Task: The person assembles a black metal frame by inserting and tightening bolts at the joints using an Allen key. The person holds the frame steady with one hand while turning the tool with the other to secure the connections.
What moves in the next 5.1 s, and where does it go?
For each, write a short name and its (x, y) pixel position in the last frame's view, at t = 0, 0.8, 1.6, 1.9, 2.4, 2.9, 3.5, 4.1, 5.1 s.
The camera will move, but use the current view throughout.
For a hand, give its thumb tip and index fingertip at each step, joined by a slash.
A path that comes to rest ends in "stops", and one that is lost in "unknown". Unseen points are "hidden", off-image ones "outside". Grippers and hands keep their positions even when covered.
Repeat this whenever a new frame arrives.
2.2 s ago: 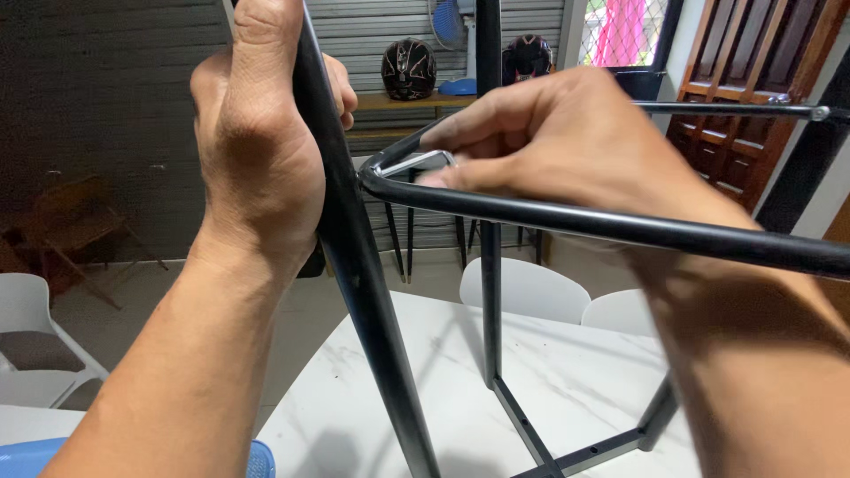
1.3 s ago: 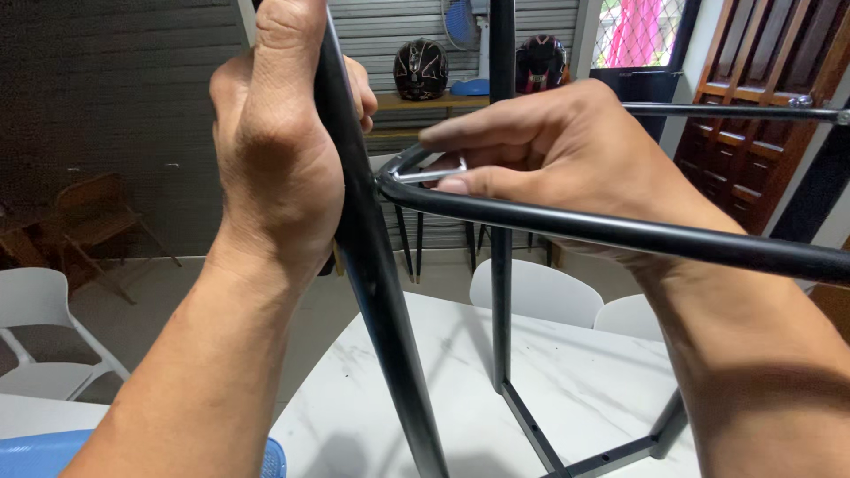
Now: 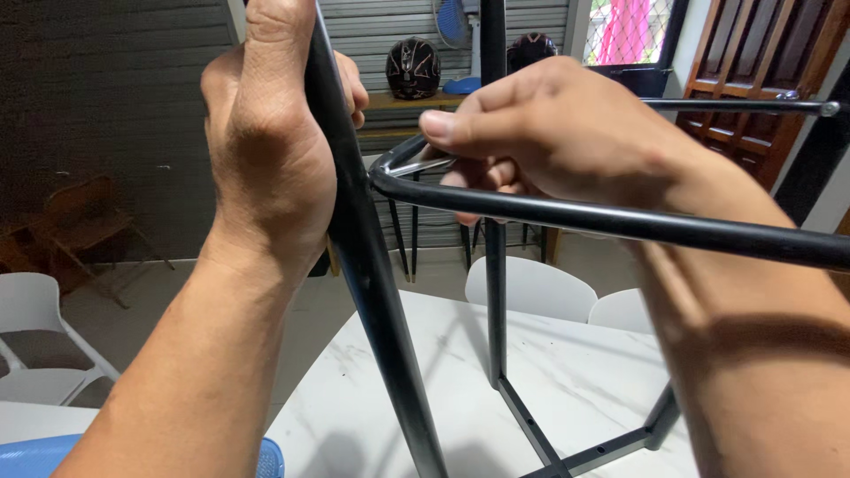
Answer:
black metal stool frame: (534, 211) (502, 207) (497, 195) (499, 192) (500, 202) (484, 186) (489, 188) (487, 190) (476, 183)
silver bolt: (388, 170) (384, 169) (393, 164) (394, 162) (390, 169) (394, 156) (398, 158) (396, 161) (401, 151)
left hand: outside/(345, 116) outside/(342, 111) (282, 15)/(347, 104) (282, 40)/(350, 107) outside/(351, 85) outside/(348, 103) (260, 35)/(352, 116) (246, 94)/(354, 110) (283, 31)/(357, 107)
right hand: (434, 131)/(451, 172) (429, 127)/(451, 185) (434, 174)/(413, 142) (435, 175)/(417, 161) (429, 159)/(411, 168) (429, 171)/(418, 170) (451, 163)/(431, 189) (441, 150)/(409, 179) (446, 164)/(425, 216)

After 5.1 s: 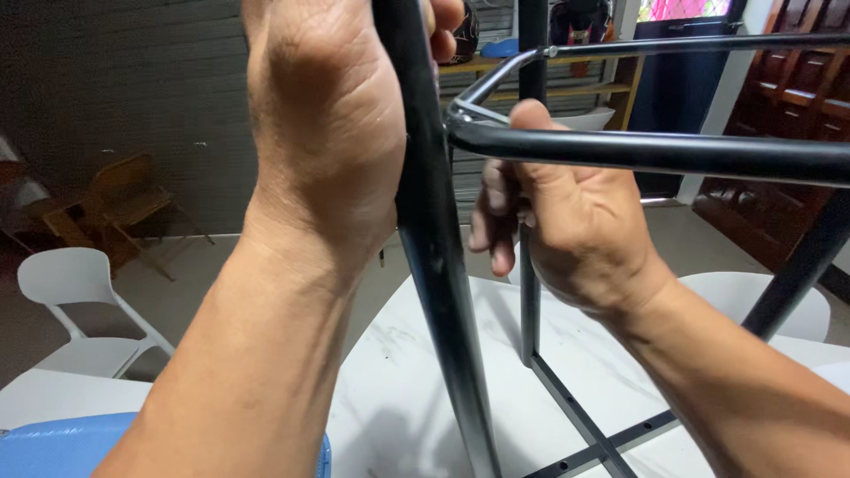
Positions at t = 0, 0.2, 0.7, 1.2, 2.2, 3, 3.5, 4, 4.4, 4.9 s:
black metal stool frame: (564, 149) (552, 155) (573, 148) (593, 153) (593, 153) (609, 169) (644, 217) (645, 234) (631, 195) (621, 252)
silver Allen key: (489, 116) (480, 105) (520, 118) (499, 123) (498, 122) (523, 127) (645, 260) (731, 354) (635, 274) (499, 160)
left hand: outside/(417, 59) outside/(432, 60) outside/(422, 54) outside/(416, 69) outside/(416, 69) outside/(365, 1) outside/(440, 20) (367, 3)/(365, 70) outside/(358, 91) outside/(358, 19)
right hand: (516, 129)/(485, 192) (522, 111)/(478, 152) (557, 97)/(512, 135) (528, 116)/(493, 130) (550, 86)/(539, 193) (584, 69)/(582, 207) (587, 209)/(575, 305) (767, 351)/(688, 363) (571, 214)/(529, 215) (536, 155)/(499, 167)

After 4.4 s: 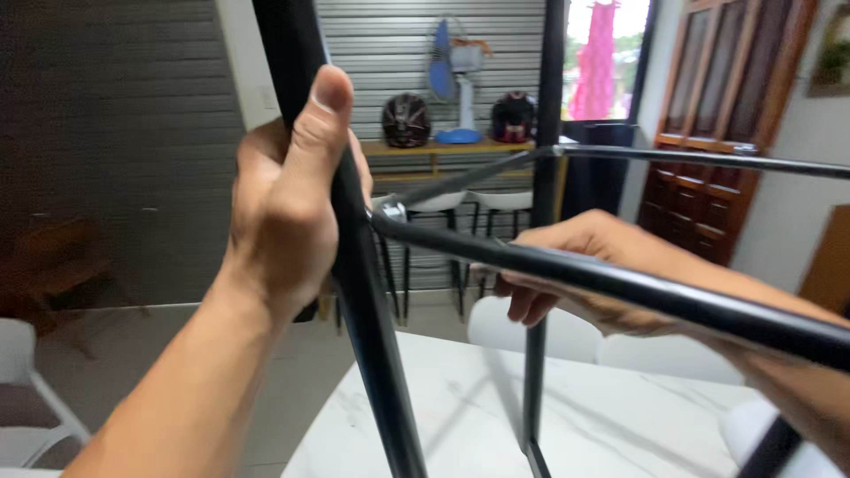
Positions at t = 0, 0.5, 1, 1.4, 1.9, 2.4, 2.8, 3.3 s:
black metal stool frame: (538, 263) (537, 304) (537, 295) (539, 300) (542, 307) (541, 306) stops
silver Allen key: (562, 324) (450, 235) (437, 219) (427, 225) (422, 232) (431, 232) stops
silver bolt: (392, 211) (392, 211) (392, 211) (402, 227) stops
left hand: (330, 82)/(343, 186) (312, 31)/(345, 140) (342, 32)/(354, 130) (345, 33)/(358, 131) (343, 40)/(357, 138) stops
right hand: (508, 276)/(478, 277) (478, 231)/(451, 239) (468, 225)/(455, 229) (460, 236)/(448, 228) (448, 240)/(451, 242) (459, 264)/(446, 229) (456, 206)/(447, 196) (456, 247)/(449, 236)

